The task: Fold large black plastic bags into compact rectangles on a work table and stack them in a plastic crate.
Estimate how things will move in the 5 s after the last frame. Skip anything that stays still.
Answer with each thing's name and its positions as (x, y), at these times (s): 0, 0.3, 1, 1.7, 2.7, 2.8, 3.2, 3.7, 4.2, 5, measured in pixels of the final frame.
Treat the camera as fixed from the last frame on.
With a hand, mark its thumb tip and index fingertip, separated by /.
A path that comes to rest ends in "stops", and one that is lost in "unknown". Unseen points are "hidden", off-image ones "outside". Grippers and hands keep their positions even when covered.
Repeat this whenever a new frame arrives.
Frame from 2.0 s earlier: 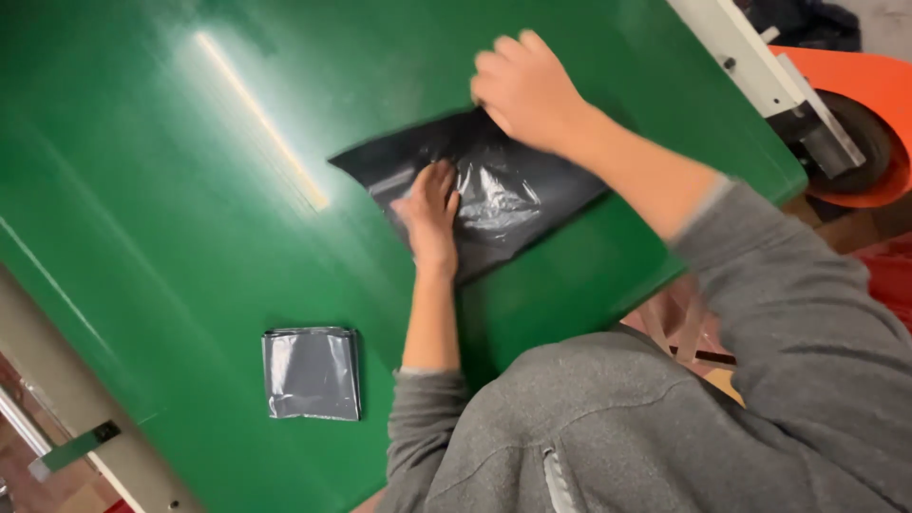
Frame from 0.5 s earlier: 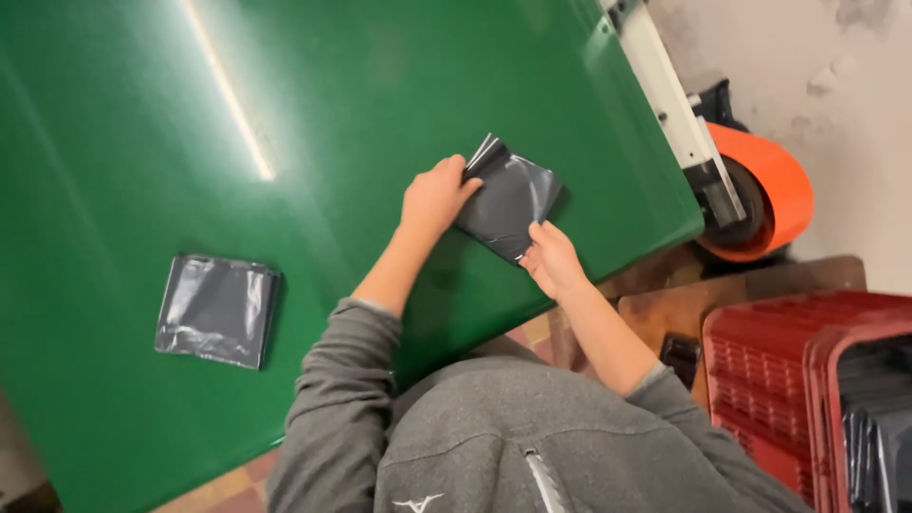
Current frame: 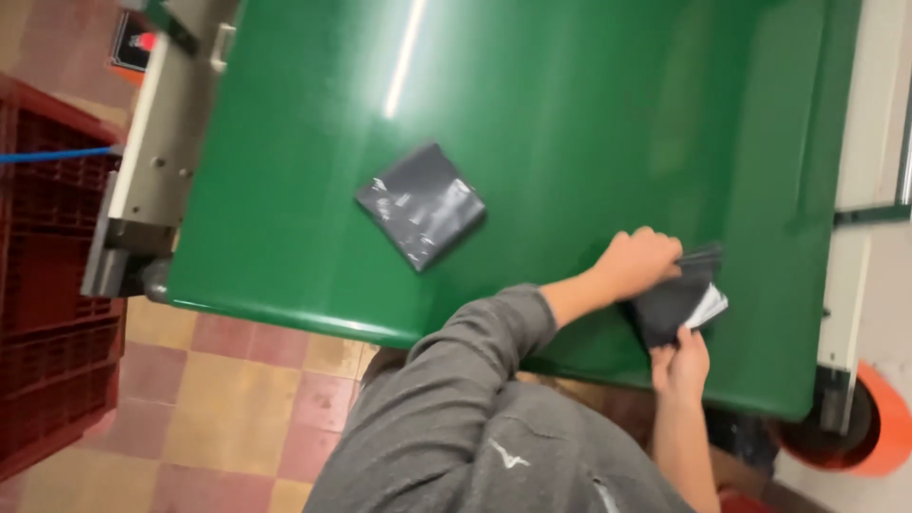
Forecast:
black plastic bag: (677, 296) (537, 253) (432, 243) (13, 354) hidden hidden hidden hidden hidden hidden
black plastic bag: (422, 205) (422, 205) (437, 267) (65, 342) hidden hidden hidden hidden hidden hidden
black plastic bag: hidden hidden (388, 146) (388, 146) (388, 146) (388, 146) (428, 248) (432, 250) (445, 254) (482, 189)
left hand: (676, 273)/(666, 258) (516, 252)/(493, 236) (420, 225)/(402, 205) outside outside (156, 412)/(140, 378) (379, 376)/(387, 320) (373, 346)/(388, 331) (340, 363)/(366, 350) (473, 140)/(468, 113)
right hand: (683, 323)/(680, 308) (540, 270)/(565, 248) (440, 264)/(472, 236) (65, 300)/(63, 281) (219, 393)/(203, 359) (306, 393)/(305, 355) (440, 383)/(459, 337) (449, 375)/(450, 348) (503, 388)/(501, 379) (528, 142)/(545, 115)

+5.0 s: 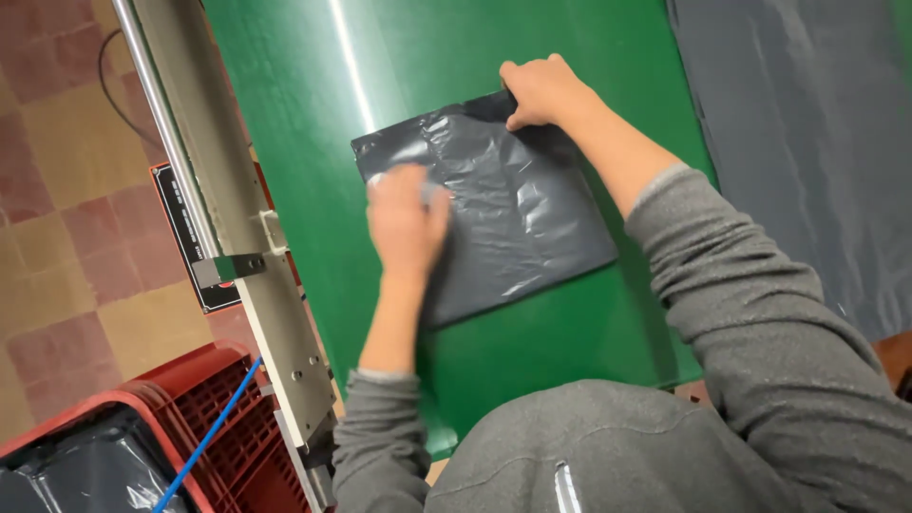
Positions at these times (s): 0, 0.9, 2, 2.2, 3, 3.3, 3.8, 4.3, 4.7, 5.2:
black plastic bag: (487, 207) (487, 243) (525, 286) (486, 311) stops
black plastic bag: (805, 150) (805, 150) (805, 150) (805, 150) (622, 207) (613, 206) (621, 200) (628, 230) (642, 233) (715, 255)
left hand: (447, 193)/(421, 168) (437, 310)/(399, 272) (600, 347)/(579, 331) (728, 463)/(765, 420) (629, 201)/(623, 204) (596, 157)/(579, 153) (701, 227)/(677, 195) (587, 236)/(628, 219) (702, 348)/(707, 326) (812, 330)/(787, 351)
right hand: (509, 128)/(508, 83) (582, 279)/(566, 267) (689, 433)/(694, 389) (808, 443)/(830, 393) (804, 172)/(808, 156) (732, 113)/(739, 101) (715, 127)/(723, 104) (810, 285)/(818, 285) (823, 325)/(824, 320) (816, 411)/(799, 396)

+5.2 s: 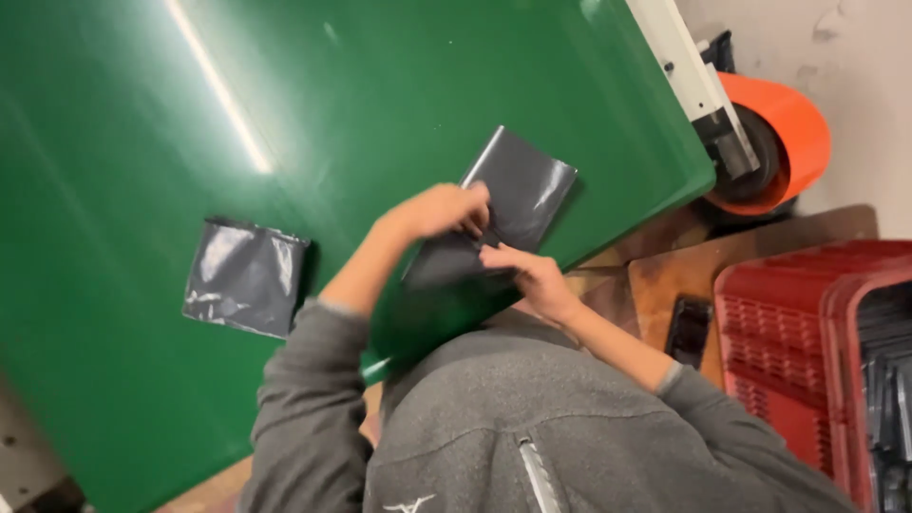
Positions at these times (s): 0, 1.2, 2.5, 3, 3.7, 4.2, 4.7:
black plastic bag: (247, 276) (247, 276) outside hidden hidden hidden hidden
black plastic bag: (506, 200) (245, 328) outside outside hidden hidden hidden
black plastic bag: hidden hidden hidden hidden outside outside (209, 352)
left hand: (482, 192)/(480, 225) (230, 290)/(205, 286) outside outside outside (208, 479)/(170, 449) (241, 444)/(212, 411)
right hand: (501, 274)/(487, 263) (297, 332)/(304, 285) outside outside outside (267, 446)/(242, 413) (342, 396)/(314, 367)

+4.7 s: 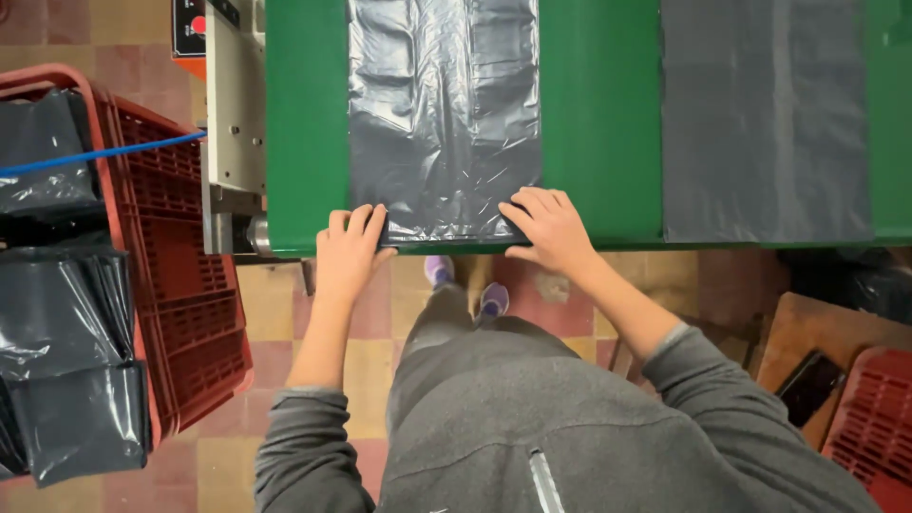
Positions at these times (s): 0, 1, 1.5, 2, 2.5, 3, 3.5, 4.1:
black plastic bag: (445, 117) (449, 12) (461, 1) (438, 25) (428, 55) (467, 112) (437, 112) (395, 156)
black plastic bag: (765, 117) (765, 117) (765, 117) (765, 117) (765, 117) (765, 117) (765, 117) (684, 121)
left hand: (389, 256)/(380, 207) outside outside outside (353, 86)/(347, 54) (433, 67)/(441, 97) (435, 66)/(402, 63) (621, 273)/(636, 259)
right hand: (511, 254)/(503, 206) outside outside outside (481, 88)/(478, 79) (463, 156)/(469, 160) (504, 176)/(505, 152) (722, 297)/(733, 253)

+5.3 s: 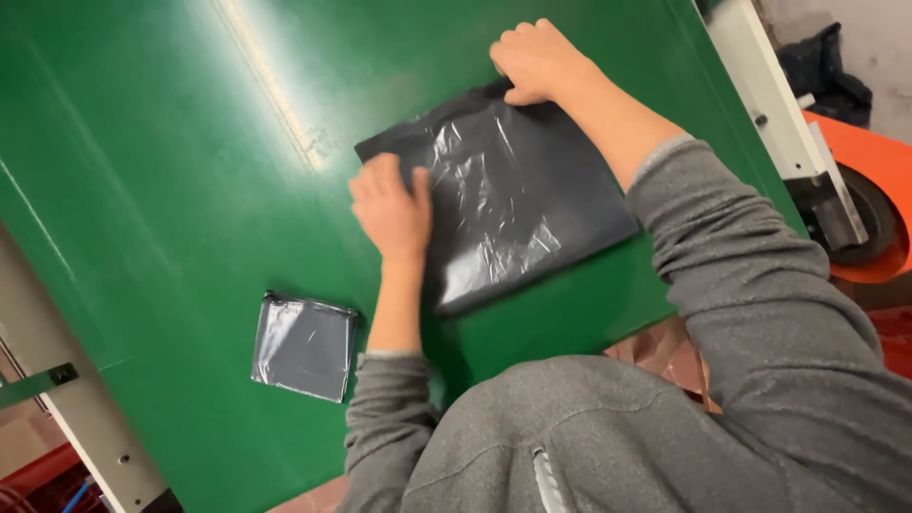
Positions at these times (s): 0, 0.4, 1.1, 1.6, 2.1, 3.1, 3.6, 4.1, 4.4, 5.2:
black plastic bag: (305, 346) (305, 346) (305, 346) (305, 346) (305, 346) (305, 346) (440, 381) outside hidden hidden
black plastic bag: (499, 200) (514, 231) (575, 260) (615, 283) (634, 289) (427, 385) (426, 410) outside outside outside
left hand: (421, 170)/(392, 154) (390, 222)/(454, 199) (519, 347)/(521, 344) (571, 293)/(579, 326) (602, 323)/(585, 324) (374, 448)/(352, 454) (375, 508)/(357, 497) outside outside outside
right hand: (518, 102)/(519, 80) (566, 175)/(567, 165) (602, 365)/(587, 340) (648, 345)/(646, 348) (672, 330)/(659, 325) (438, 466)/(440, 433) (404, 498)/(372, 491) outside outside outside

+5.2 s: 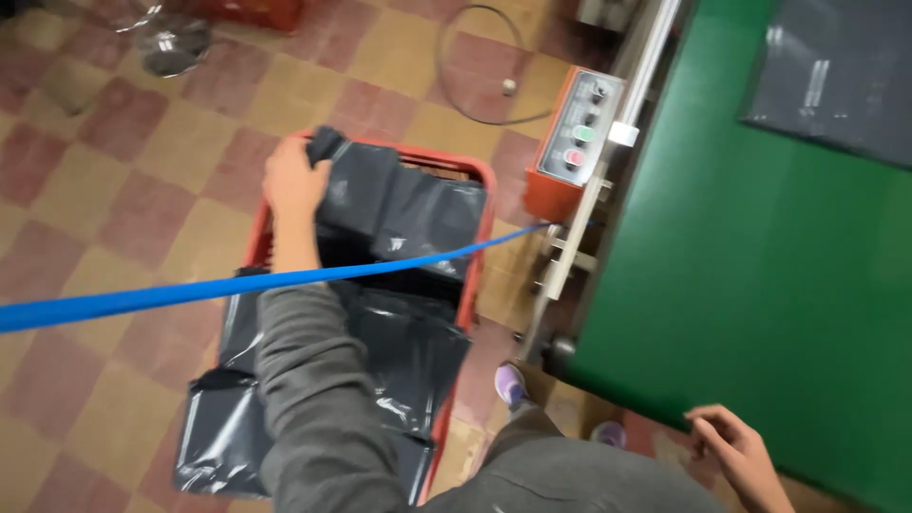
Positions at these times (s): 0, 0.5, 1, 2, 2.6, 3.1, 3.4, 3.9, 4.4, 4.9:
black plastic bag: (841, 74) (841, 74) (793, 284) (770, 276) (795, 278) (831, 307) (845, 353) outside outside outside
left hand: (327, 163)/(306, 141) (573, 446)/(561, 416) (661, 398)/(666, 383) (754, 174)/(748, 154) (659, 189)/(710, 212) (671, 324)/(687, 288) (668, 374)/(664, 364) (811, 339)/(778, 324) outside outside
right hand: (703, 423)/(694, 419) (742, 443)/(799, 409) (829, 468)/(827, 455) (848, 224)/(878, 198) (862, 312)/(868, 308) (800, 358)/(801, 346) (713, 386)/(715, 360) (827, 407)/(817, 395) outside outside

